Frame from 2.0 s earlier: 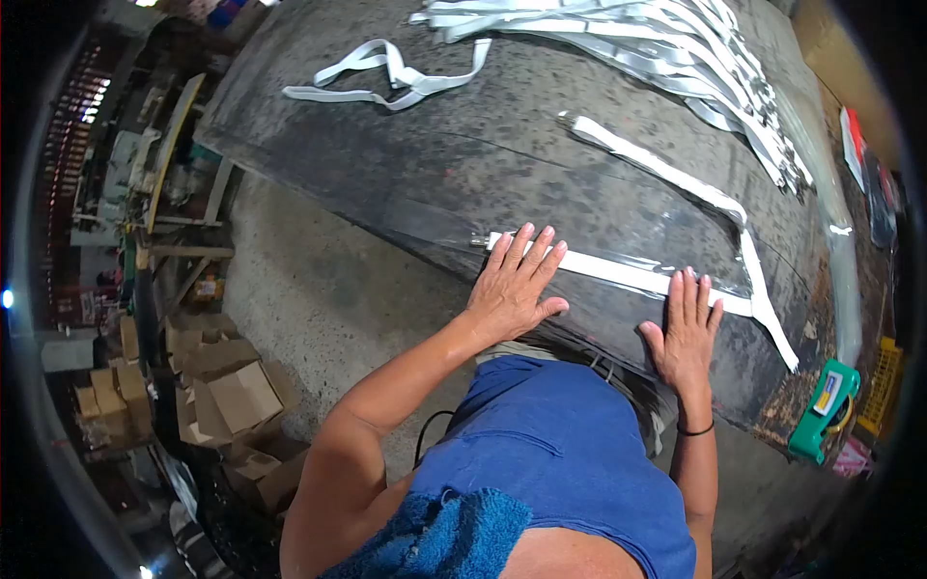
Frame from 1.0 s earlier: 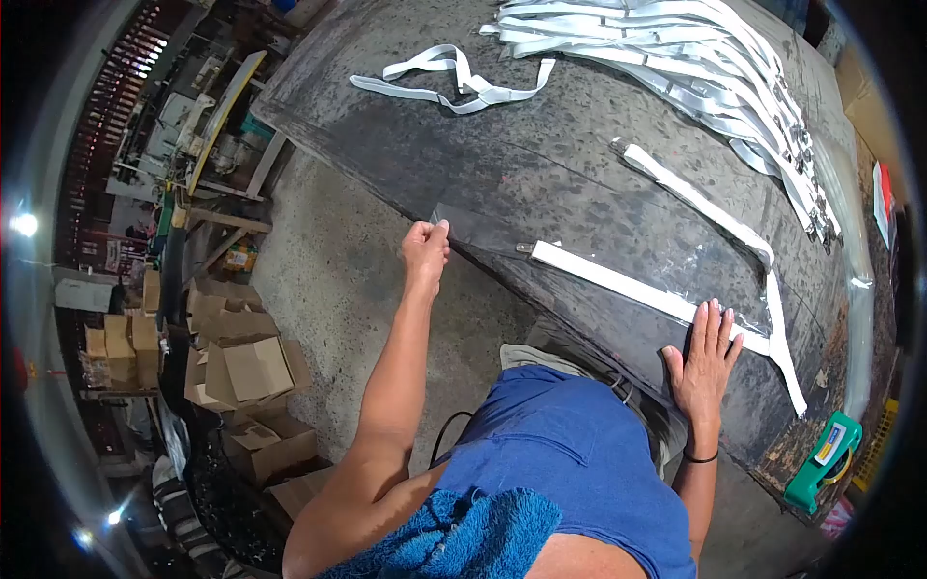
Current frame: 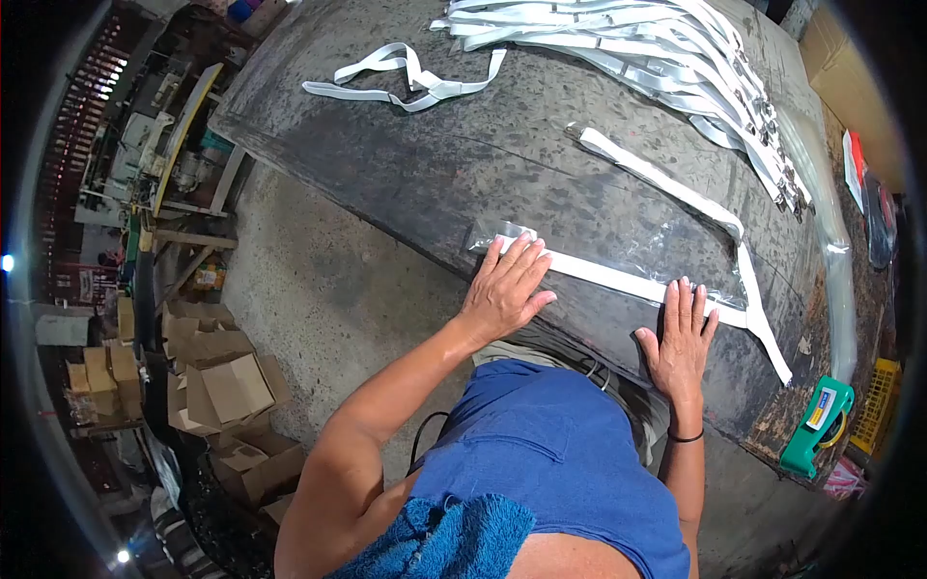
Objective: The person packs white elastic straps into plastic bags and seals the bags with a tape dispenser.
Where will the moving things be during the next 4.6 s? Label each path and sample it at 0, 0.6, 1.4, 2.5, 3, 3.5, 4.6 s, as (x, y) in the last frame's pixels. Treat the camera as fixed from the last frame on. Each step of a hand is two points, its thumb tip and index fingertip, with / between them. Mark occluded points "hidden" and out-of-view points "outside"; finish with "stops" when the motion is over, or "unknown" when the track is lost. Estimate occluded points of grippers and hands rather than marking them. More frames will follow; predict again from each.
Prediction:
white Y-shaped elastic suspenders: (729, 314) (726, 313) hidden hidden (721, 315) (713, 311) (696, 312)
clear plastic sleeve bag: (608, 274) (595, 268) (586, 267) (584, 269) (580, 266) (583, 267) (550, 264)
left hand: (549, 296)/(545, 256) (479, 236)/(435, 184) (456, 209)/(447, 197) (509, 250)/(492, 205) (453, 263)/(461, 209) (323, 556)/(258, 525) (438, 270)/(436, 211)

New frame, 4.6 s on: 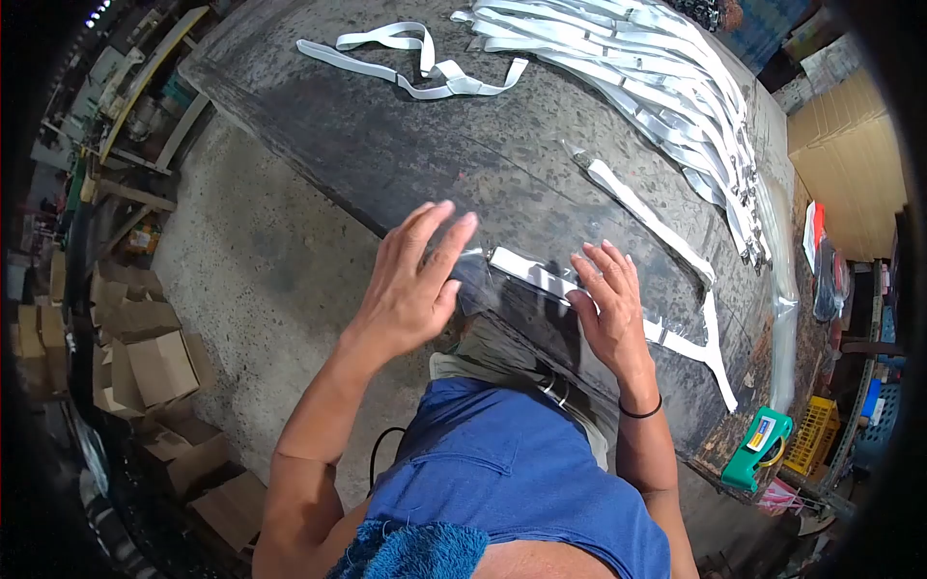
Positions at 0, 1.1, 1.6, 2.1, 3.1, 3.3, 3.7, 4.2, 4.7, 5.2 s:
clear plastic sleeve bag: (558, 288) (548, 288) (544, 290) (565, 297) (563, 298) (576, 304) (582, 306) (599, 313) (584, 302) (582, 303)
left hand: (449, 281)/(473, 220) (432, 226)/(442, 227) (428, 230)/(433, 231) (406, 237)/(411, 248) (386, 234)/(391, 243) (387, 231)/(389, 236) (407, 229)/(403, 232) (531, 285)/(526, 275) (546, 312)/(543, 292) (551, 333)/(553, 284)
right hand: (574, 295)/(575, 258) (485, 259)/(490, 234) (481, 251)/(485, 239) (484, 306)/(476, 264) (477, 303)/(469, 251) (489, 313)/(491, 255) (495, 326)/(499, 278) (536, 339)/(547, 298) (572, 354)/(591, 319) (570, 355)/(586, 319)

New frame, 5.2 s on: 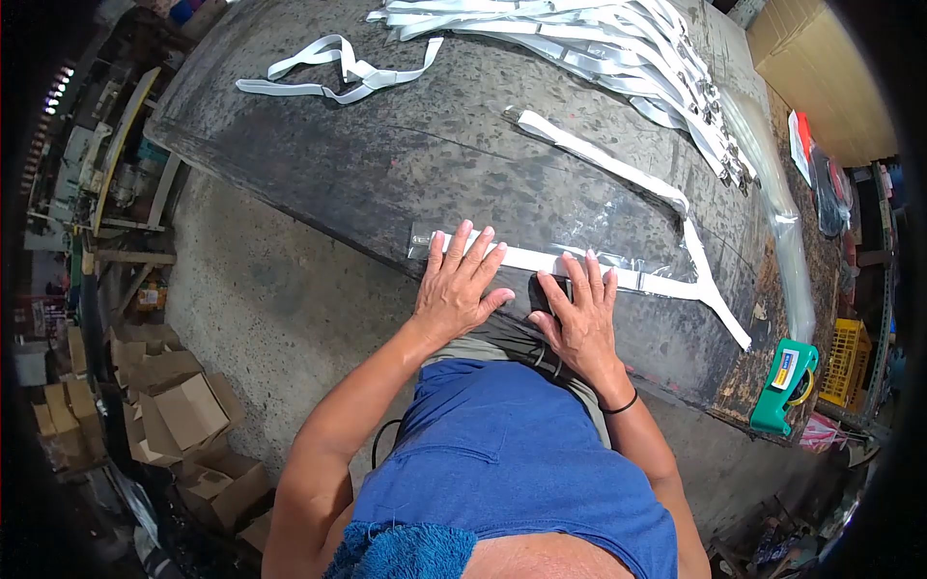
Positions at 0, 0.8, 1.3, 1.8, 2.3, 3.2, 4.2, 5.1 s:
clear plastic sleeve bag: (543, 261) (537, 261) (537, 259) (555, 261) (585, 269) stops
piece of clear tape: hidden hidden hidden hidden hidden (789, 422) (779, 435) (632, 395)
left hand: (510, 297)/(501, 246) (508, 299)/(504, 254) (499, 287)/(501, 251) (502, 282)/(503, 252) (492, 278)/(501, 249) (490, 273)/(497, 246) (494, 275)/(502, 249) (499, 276)/(508, 249)
right hand: (537, 317)/(543, 275) (514, 304)/(517, 262) (515, 306)/(518, 264) (556, 319)/(568, 282) (801, 438)/(798, 434) (792, 422)/(790, 424) (774, 445)/(790, 438) (620, 400)/(627, 403)

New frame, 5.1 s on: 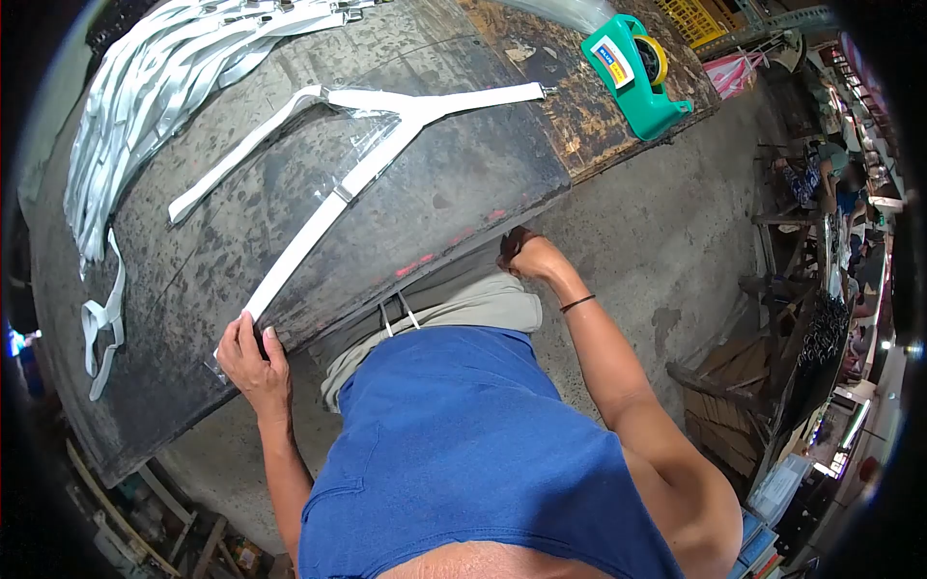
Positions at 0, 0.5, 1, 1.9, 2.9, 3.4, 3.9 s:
white Y-shaped elastic suspenders: (397, 139) (396, 141) (380, 150) (336, 176) (333, 177) (332, 181) (322, 185)
clear plastic sleeve bag: (310, 234) (311, 236) (308, 244) (304, 260) stops
piece of clear tape: (505, 243) (514, 251) (511, 249) (236, 303) (245, 312) (252, 305) hidden
right hand: (499, 261)/(512, 253) (527, 247)/(518, 271) (517, 263)/(517, 266) (245, 298)/(245, 290) (250, 305)/(253, 295) (254, 293)/(239, 271) (290, 341)/(237, 309)

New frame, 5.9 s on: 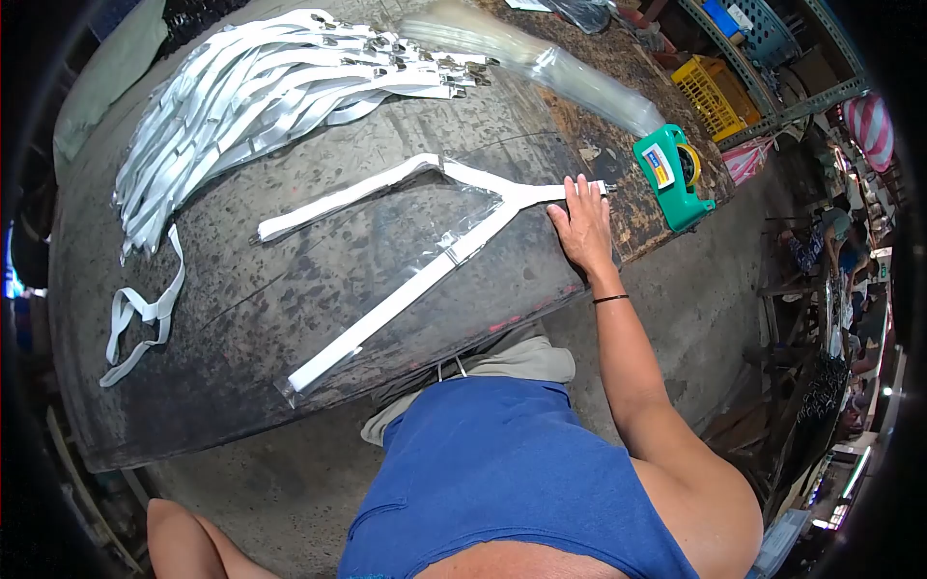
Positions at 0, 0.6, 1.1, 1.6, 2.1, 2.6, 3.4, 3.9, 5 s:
white Y-shaped elastic suspenders: hidden hidden (500, 216) (524, 200) (539, 195) (530, 188) (502, 190) (509, 189) (498, 187)
clear plastic sleeve bag: (349, 195) (349, 195) (349, 195) (381, 209) (394, 220) (372, 229) (355, 226) (352, 226) (376, 219)

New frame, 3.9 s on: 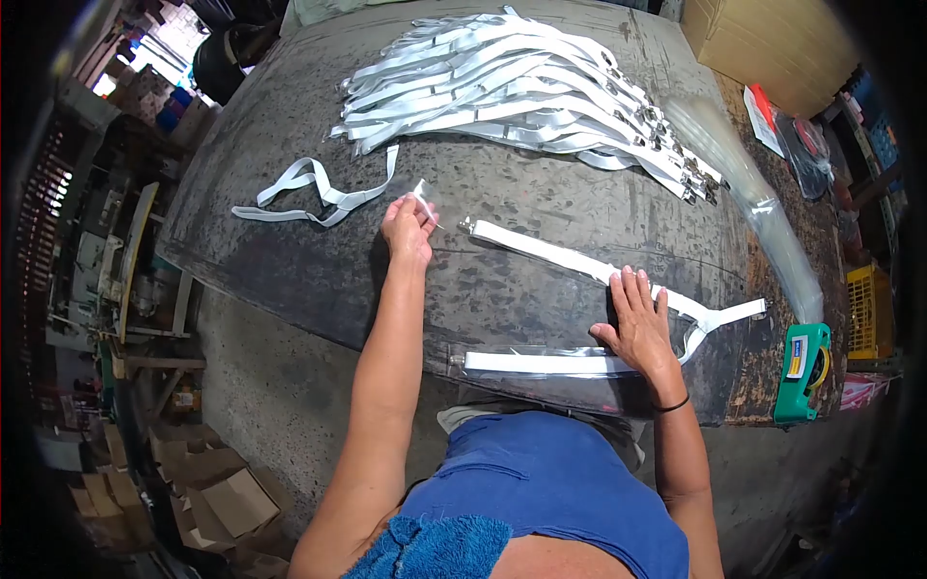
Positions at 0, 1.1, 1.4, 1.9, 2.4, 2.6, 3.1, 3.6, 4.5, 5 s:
white Y-shaped elastic suspenders: (690, 308) (686, 303) (688, 305) (689, 303) (683, 295) (680, 291) (677, 287) (683, 296) (684, 309) (678, 307)
clear plastic sleeve bag: (553, 253) (578, 264) stops
left hand: (410, 193)/(410, 195) (489, 221)/(493, 206) (514, 251)/(521, 227) (534, 279)/(528, 237) (531, 279)/(528, 236) (529, 281)/(529, 238) (530, 280)/(531, 239) (533, 280)/(537, 241) (520, 272)/(533, 241) (520, 272)/(532, 240)
right hand: (595, 327)/(620, 276) (481, 299)/(487, 250) (521, 355)/(524, 316) (560, 322)/(562, 278) (542, 303)/(544, 257) (541, 302)/(544, 256) (542, 302)/(542, 255) (588, 317)/(593, 269) (837, 422)/(836, 419) (812, 400)/(808, 404)

